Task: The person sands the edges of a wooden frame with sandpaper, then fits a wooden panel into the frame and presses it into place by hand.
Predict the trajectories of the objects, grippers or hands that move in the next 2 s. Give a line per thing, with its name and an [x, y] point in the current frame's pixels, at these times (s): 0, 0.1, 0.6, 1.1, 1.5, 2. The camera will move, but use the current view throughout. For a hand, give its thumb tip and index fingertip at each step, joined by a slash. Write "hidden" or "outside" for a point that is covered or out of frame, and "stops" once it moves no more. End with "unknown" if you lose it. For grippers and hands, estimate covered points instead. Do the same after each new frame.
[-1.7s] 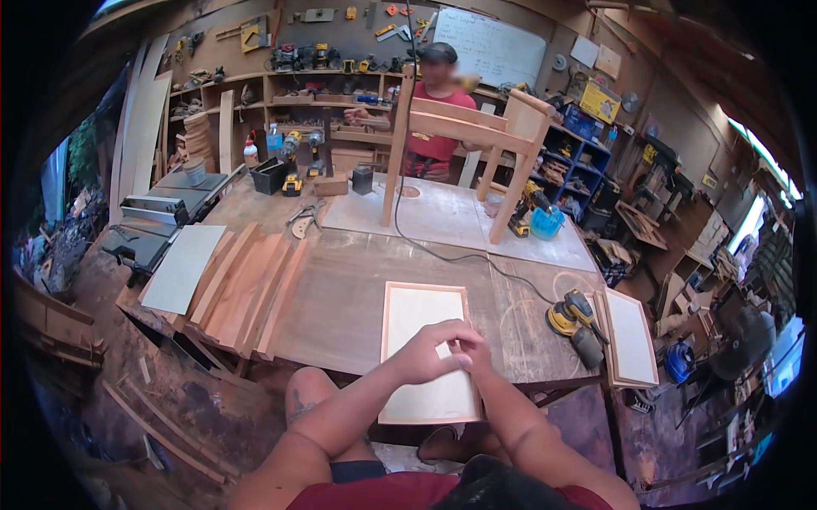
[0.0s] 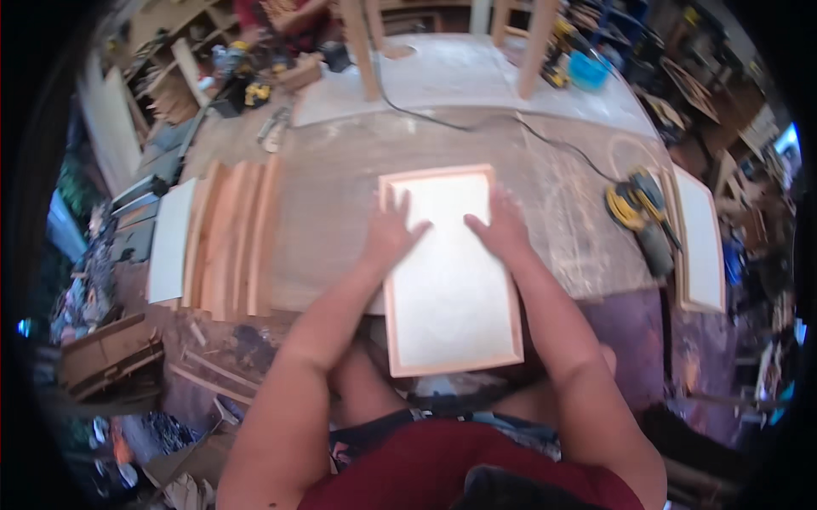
right hand: [469, 226]/[499, 193] [462, 195]/[490, 163] unknown

